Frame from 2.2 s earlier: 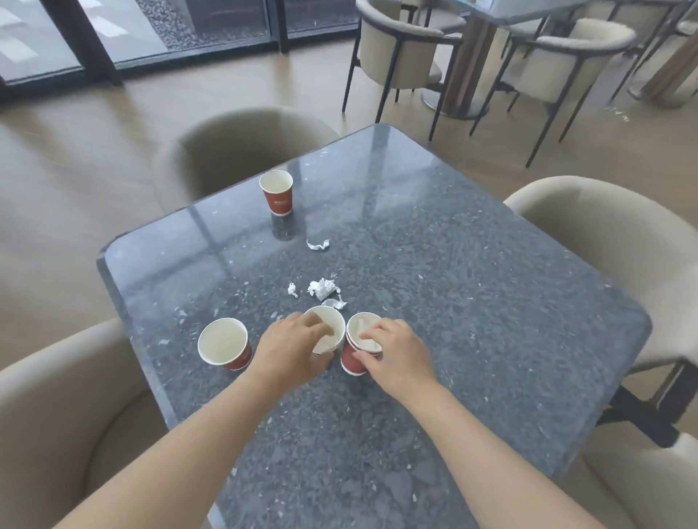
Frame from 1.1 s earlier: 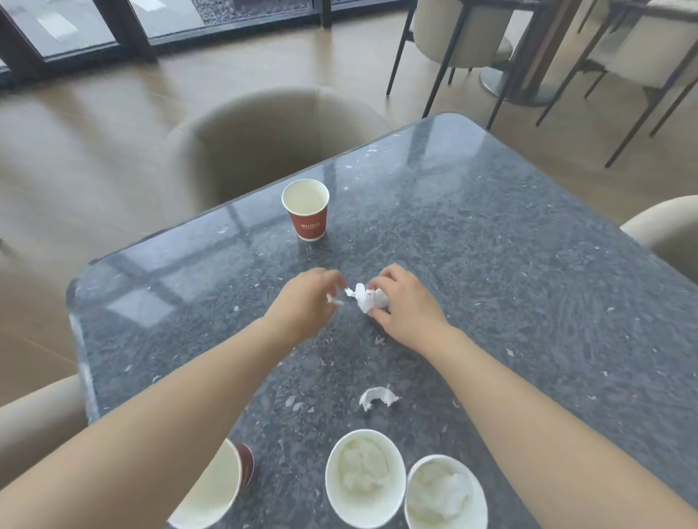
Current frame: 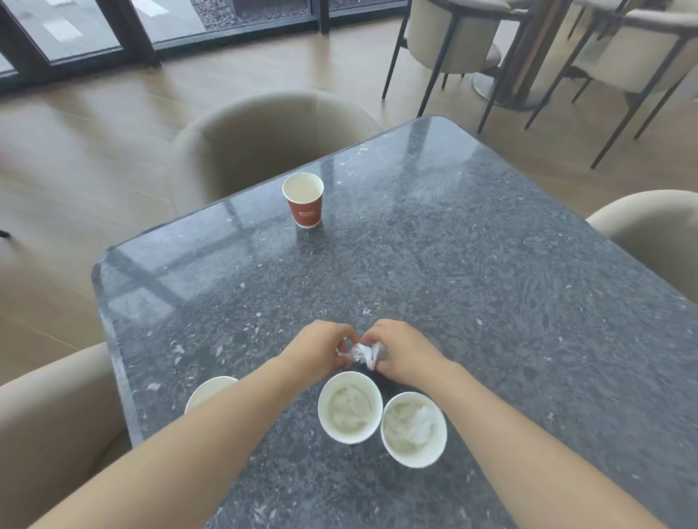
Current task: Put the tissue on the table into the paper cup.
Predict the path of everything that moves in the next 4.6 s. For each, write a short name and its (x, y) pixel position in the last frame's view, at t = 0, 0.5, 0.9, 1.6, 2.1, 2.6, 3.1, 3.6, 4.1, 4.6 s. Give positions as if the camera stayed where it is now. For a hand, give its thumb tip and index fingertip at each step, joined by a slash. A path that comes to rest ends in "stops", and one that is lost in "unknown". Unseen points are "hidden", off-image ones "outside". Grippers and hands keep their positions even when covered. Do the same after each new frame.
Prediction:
red paper cup stack with tissues: (350, 407) (350, 407) (350, 407) (350, 407) (361, 411) (308, 401) (190, 423) (236, 411) (263, 298) (277, 235)
red paper cup stack with tissues: (413, 430) (413, 430) (413, 430) (413, 430) (408, 424) (366, 399) (305, 402) (317, 386) (327, 263) (308, 156)
red paper cup: (211, 393) (211, 393) (211, 393) (211, 393) (211, 393) (211, 393) (211, 393) (251, 428) hidden hidden
crumpled white tissue wad: (369, 353) (382, 338) (389, 414) (349, 429) (358, 417) (302, 411) (176, 439) (227, 419) (258, 301) (272, 235)
curled white tissue strip: (346, 351) (354, 334) (338, 402) hidden hidden hidden hidden hidden hidden hidden
left hand: (350, 358)/(357, 341) (357, 337)/(360, 333) (336, 401)/(347, 399) (314, 433)/(336, 409) (362, 441)/(375, 371) (317, 432)/(326, 354) (204, 460)/(204, 366) (242, 442)/(247, 360) (270, 318)/(264, 263) (282, 246)/(279, 206)
right hand: (369, 360)/(360, 343) (384, 345)/(381, 337) (404, 418)/(385, 409) (399, 430)/(381, 404) (394, 473)/(406, 383) (352, 437)/(366, 355) (278, 447)/(303, 362) (294, 420)/(318, 350) (309, 283)/(321, 239) (292, 173)/(308, 129)

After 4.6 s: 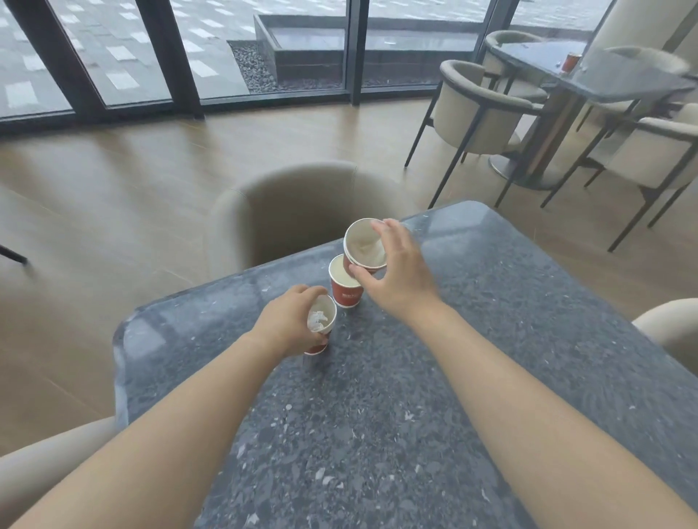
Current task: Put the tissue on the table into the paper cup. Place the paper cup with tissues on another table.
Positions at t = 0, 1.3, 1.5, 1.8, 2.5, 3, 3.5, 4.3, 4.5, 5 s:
red paper cup stack with tissues: (321, 320) outside outside outside hidden hidden hidden hidden hidden hidden
red paper cup stack with tissues: (366, 245) outside outside outside hidden hidden hidden hidden hidden hidden
crumpled white tissue wad: (317, 321) outside outside outside hidden hidden hidden hidden hidden hidden
left hand: (327, 334)/(326, 288) outside outside outside unknown
right hand: (351, 263)/(371, 222) outside outside outside unknown

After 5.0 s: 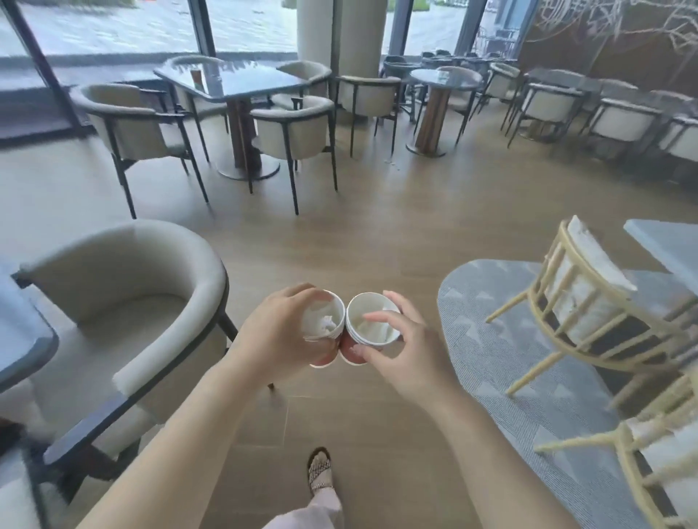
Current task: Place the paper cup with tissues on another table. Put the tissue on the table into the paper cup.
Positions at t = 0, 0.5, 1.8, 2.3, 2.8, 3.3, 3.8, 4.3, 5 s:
red paper cup stack with tissues: (322, 322) (313, 170) (255, 80) (225, 66) (199, 49) (178, 40) (177, 45) (183, 57) (187, 63)
red paper cup stack with tissues: (371, 323) (343, 171) (271, 85) (238, 70) (212, 54) (194, 45) (192, 55) (196, 70) (195, 67)
left hand: (335, 340)/(339, 305) (323, 179)/(321, 168) (257, 85)/(257, 83) (225, 65)/(226, 63) (199, 51)/(201, 48) (178, 42)/(179, 40) (178, 47)/(178, 46) (184, 59)/(184, 59) (188, 65)/(188, 64)
right hand: (351, 351)/(358, 322) (333, 183)/(335, 171) (271, 87)/(272, 85) (237, 69)/(238, 67) (212, 54)/(211, 50) (193, 46)/(193, 43) (192, 57)/(192, 55) (196, 69)/(197, 70) (200, 77)/(198, 76)

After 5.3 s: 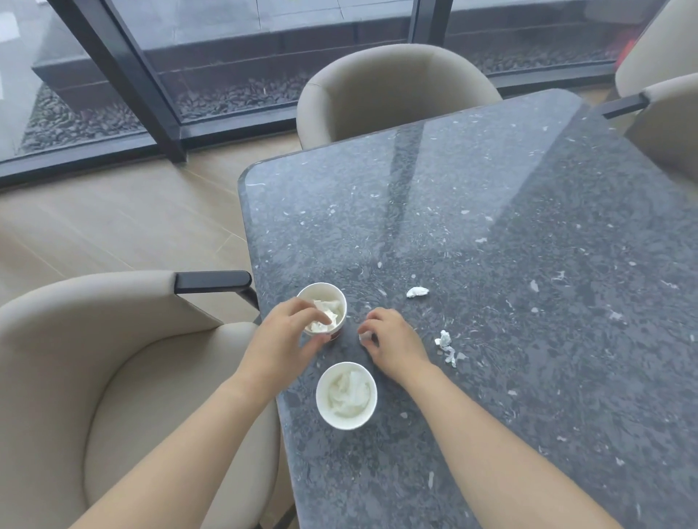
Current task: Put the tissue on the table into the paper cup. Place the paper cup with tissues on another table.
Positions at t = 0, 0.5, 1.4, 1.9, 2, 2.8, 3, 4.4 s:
red paper cup stack with tissues: (323, 310) (342, 301) (353, 314) (353, 314) (353, 314) (353, 314) (353, 314) (353, 474)
red paper cup stack with tissues: (347, 396) (347, 396) (347, 396) (347, 396) (347, 396) (347, 396) (347, 396) (424, 478)
crumpled white tissue piece: (366, 336) (424, 314) (441, 364) (429, 374) (420, 364) (346, 402) (346, 402) hidden
twisted white tissue piece: (446, 346) (444, 352) (441, 362) hidden hidden hidden hidden hidden
left hand: (328, 337)/(327, 325) (345, 328)/(345, 323) (353, 352)/(358, 340) (339, 358)/(343, 346) (335, 359)/(339, 348) (311, 364)/(325, 347) (319, 350)/(339, 331) (339, 484)/(365, 457)
right hand: (363, 334)/(360, 332) (420, 313)/(414, 310) (430, 395)/(432, 343) (424, 379)/(414, 377) (414, 371)/(405, 366) (350, 406)/(341, 388) (389, 398)/(367, 389) (427, 508)/(422, 474)

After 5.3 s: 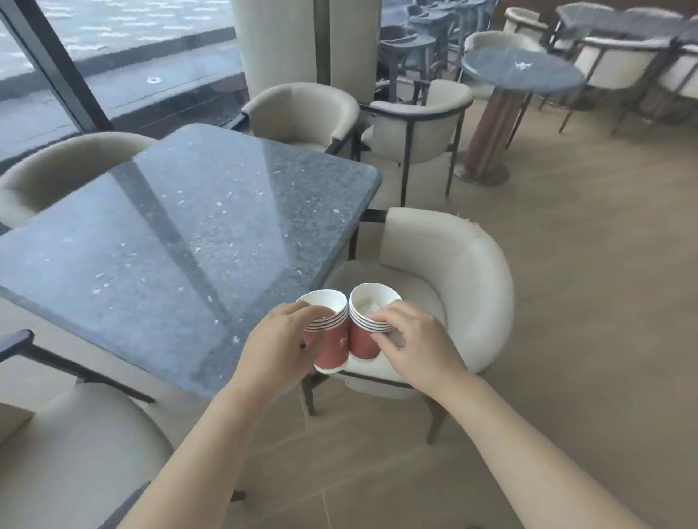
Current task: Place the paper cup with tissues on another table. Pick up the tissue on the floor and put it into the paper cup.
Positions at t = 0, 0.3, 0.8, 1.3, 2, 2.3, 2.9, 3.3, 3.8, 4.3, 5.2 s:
red paper cup stack with tissues: (326, 328) (516, 318) (645, 257) (630, 144) (617, 80) (588, 62) (553, 44) (539, 47) (532, 53) (534, 51) hidden
red paper cup stack with tissues: (372, 317) (558, 312) (675, 263) (653, 151) (634, 83) (603, 64) (567, 44) (550, 47) (542, 54) (543, 51) hidden
left hand: (316, 335)/(332, 315) (508, 322)/(524, 308) (642, 261)/(647, 253) (627, 145)/(632, 143) (612, 84)/(618, 80) (583, 65)/(589, 62) (550, 45)/(552, 44) (539, 50)/(537, 50) (533, 56)/(531, 58) (535, 53)/(533, 54) (486, 148)/(483, 149)
right hand: (376, 334)/(368, 321) (565, 332)/(559, 319) (680, 277)/(678, 269) (657, 163)/(655, 156) (638, 90)/(636, 86) (606, 69)/(604, 66) (569, 49)/(567, 45) (553, 53)/(550, 51) (545, 59)/(543, 59) (543, 54)/(540, 52) (492, 147)/(488, 147)

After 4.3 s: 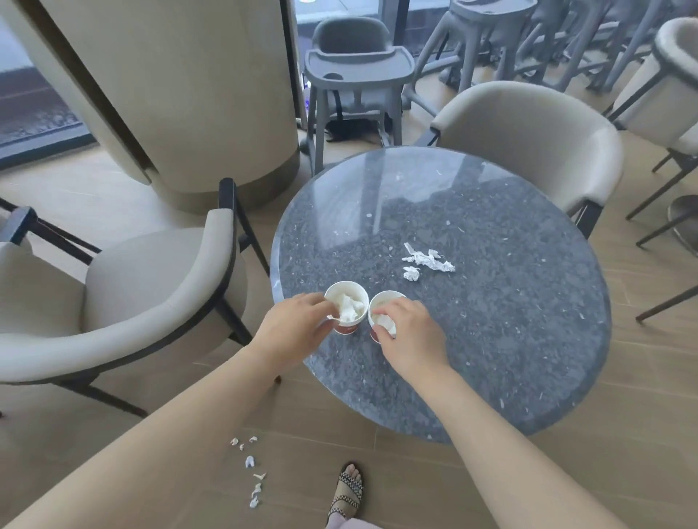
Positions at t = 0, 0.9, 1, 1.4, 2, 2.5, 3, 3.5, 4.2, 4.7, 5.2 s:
small white tissue scrap: (233, 442) (233, 442) (233, 442) (233, 442) (238, 450) (241, 456) (237, 459) (234, 476) (239, 470) stops
small curled tissue scrap: (253, 438) (253, 438) (253, 438) (253, 438) (251, 441) (263, 447) (255, 456) hidden hidden (259, 466) (260, 461)
folded white tissue scrap: (250, 461) (250, 461) (250, 461) (250, 461) (250, 461) (250, 461) (250, 461) (252, 462) (254, 477) (253, 480) hidden
left hand: (336, 319)/(338, 312) (189, 447)/(190, 440) (197, 446)/(199, 438) (234, 446)/(234, 440) (241, 457)/(244, 452) (235, 460)/(240, 456) (235, 460)/(238, 459) (233, 477)/(234, 476) (235, 471)/(238, 467) stops
right hand: (378, 324)/(375, 312) (223, 440)/(219, 433) (235, 434)/(232, 428) (251, 452)/(247, 440) (257, 456)/(248, 436) (266, 446)/(258, 445) (254, 455)/(255, 453) (257, 460)/(255, 464) (262, 487)/(254, 481) (269, 502)/(257, 505) (270, 461)/(261, 464)

